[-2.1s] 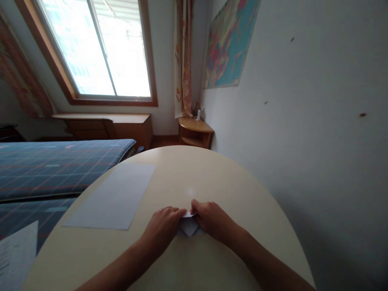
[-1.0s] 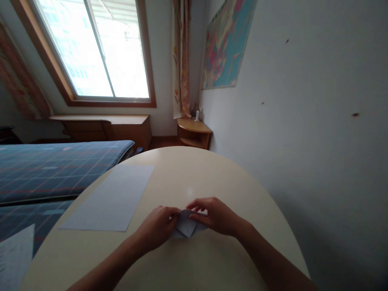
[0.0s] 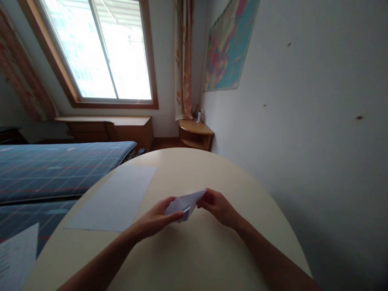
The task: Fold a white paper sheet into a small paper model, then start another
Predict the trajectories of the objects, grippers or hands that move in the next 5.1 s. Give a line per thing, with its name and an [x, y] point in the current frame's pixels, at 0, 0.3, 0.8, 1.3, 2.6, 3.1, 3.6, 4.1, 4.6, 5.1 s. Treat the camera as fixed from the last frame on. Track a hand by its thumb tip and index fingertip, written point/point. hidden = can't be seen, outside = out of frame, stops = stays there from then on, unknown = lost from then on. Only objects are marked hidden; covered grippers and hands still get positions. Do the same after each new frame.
white origami paper boat: [185, 206] [182, 210] [181, 210] [183, 207] [196, 223] [195, 223] [188, 208] [188, 206] [190, 212] [182, 211]
left hand: [184, 212]/[184, 206] [181, 200]/[183, 209] [179, 199]/[185, 204] [180, 195]/[185, 201] [191, 214]/[192, 209] [190, 212]/[191, 208] [184, 201]/[182, 199] [184, 202]/[181, 199] [185, 201]/[183, 197] [172, 195]/[168, 188]
right hand: [197, 201]/[197, 201] [196, 207]/[197, 203] [198, 204]/[196, 200] [197, 203]/[192, 190] [195, 192]/[194, 197] [195, 193]/[192, 193] [193, 213]/[189, 215] [190, 211]/[186, 207] [193, 199]/[189, 194] [191, 232]/[188, 205]

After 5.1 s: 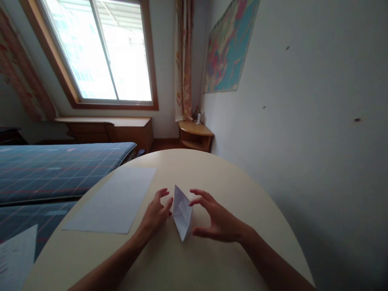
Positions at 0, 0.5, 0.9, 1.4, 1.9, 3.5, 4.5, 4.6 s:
white origami paper boat: [182, 213] [187, 200] [193, 194] [197, 197] [192, 195] [224, 163] stops
left hand: [172, 196]/[168, 189] [170, 198]/[170, 189] [187, 218]/[186, 195] [177, 202]/[180, 202] [171, 197]/[173, 196] [174, 205]/[178, 200] [162, 200]/[161, 189] [153, 196]/[147, 186]
right hand: [192, 234]/[188, 207] [197, 218]/[193, 217] [193, 214]/[191, 214] [217, 193]/[209, 186] [214, 196]/[211, 197] [230, 173]/[231, 166] [220, 183]/[222, 179] [216, 186]/[217, 182]

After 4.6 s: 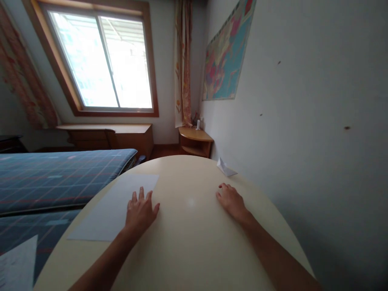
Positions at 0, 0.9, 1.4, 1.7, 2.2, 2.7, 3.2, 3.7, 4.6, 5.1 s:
thin stack of white paper: [115, 207] [144, 204] [155, 209] [156, 209] [157, 209] [156, 210] [156, 207] [157, 208] [160, 208] [163, 206]
left hand: [157, 204]/[151, 193] [161, 208]/[164, 200] [171, 215]/[175, 202] [172, 215]/[175, 202] [172, 216]/[176, 202] [173, 218]/[177, 204] [165, 251]/[176, 224] [166, 252]/[178, 225] [177, 247]/[181, 209] [178, 234]/[181, 207]
right hand: [219, 193]/[219, 188] [210, 203]/[208, 199] [185, 243]/[180, 224] [190, 245]/[181, 230] [183, 244]/[179, 234] [180, 239]/[178, 217] [180, 237]/[179, 219] [184, 223]/[180, 215] [184, 244]/[180, 208] [186, 213]/[186, 204]

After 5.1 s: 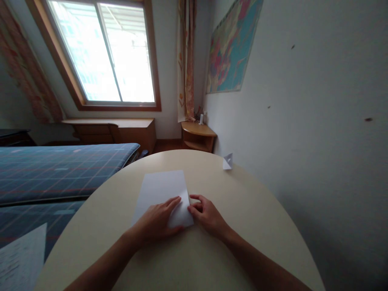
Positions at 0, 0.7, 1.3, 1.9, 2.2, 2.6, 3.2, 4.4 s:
thin stack of white paper: [164, 200] [167, 200] [187, 227] [188, 224] [189, 224] [189, 223] [188, 222] [180, 228]
left hand: [179, 227]/[182, 201] [183, 232]/[186, 204] [181, 221]/[184, 203] [182, 223]/[184, 203] [182, 224]/[184, 202] [183, 224]/[185, 202] [182, 225]/[186, 204] [175, 208]/[178, 214]
right hand: [187, 207]/[187, 198] [185, 210]/[190, 197] [187, 205]/[189, 199] [187, 205]/[184, 210] [188, 204]/[184, 209] [188, 204]/[184, 208] [188, 204]/[182, 210] [188, 212]/[190, 204]

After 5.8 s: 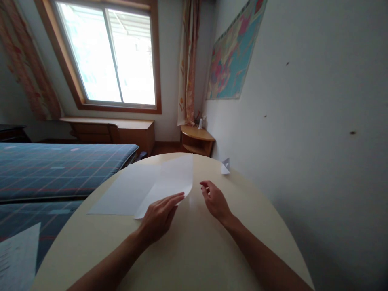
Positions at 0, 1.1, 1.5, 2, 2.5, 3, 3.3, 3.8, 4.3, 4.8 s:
white paper sheet: [170, 184] [200, 222] [197, 218] [197, 215] [195, 212] [195, 211] [197, 212] [193, 212] [199, 213] [198, 206]
left hand: [176, 205]/[185, 197] [189, 225]/[190, 205] [182, 217]/[182, 200] [190, 244]/[197, 219] [190, 247]/[193, 207] [189, 244]/[191, 205] [186, 244]/[193, 211] [193, 231]/[196, 217] [196, 227]/[196, 232] [184, 207]/[183, 217]
right hand: [203, 187]/[200, 184] [188, 222]/[187, 202] [212, 204]/[216, 193] [207, 206]/[211, 192] [207, 206]/[210, 187] [225, 203]/[214, 184] [233, 208]/[222, 194] [223, 204]/[219, 205] [220, 198]/[214, 197] [221, 189]/[220, 186]

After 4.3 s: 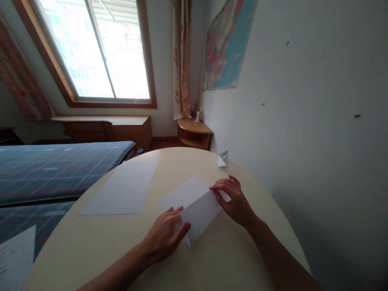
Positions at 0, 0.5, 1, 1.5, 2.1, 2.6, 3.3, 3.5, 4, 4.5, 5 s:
left hand: [191, 223]/[193, 227] [179, 203]/[179, 212] [173, 204]/[168, 187] [176, 202]/[175, 193] [174, 211]/[175, 200] [180, 210]/[178, 198] [181, 212]/[179, 199] [182, 213]/[179, 199] [183, 212]/[179, 200] [182, 215]/[177, 199] [182, 218]/[178, 199]
right hand: [216, 191]/[210, 191] [217, 182]/[217, 179] [211, 193]/[213, 192] [213, 190]/[209, 187] [209, 189]/[208, 189] [208, 192]/[207, 188] stops

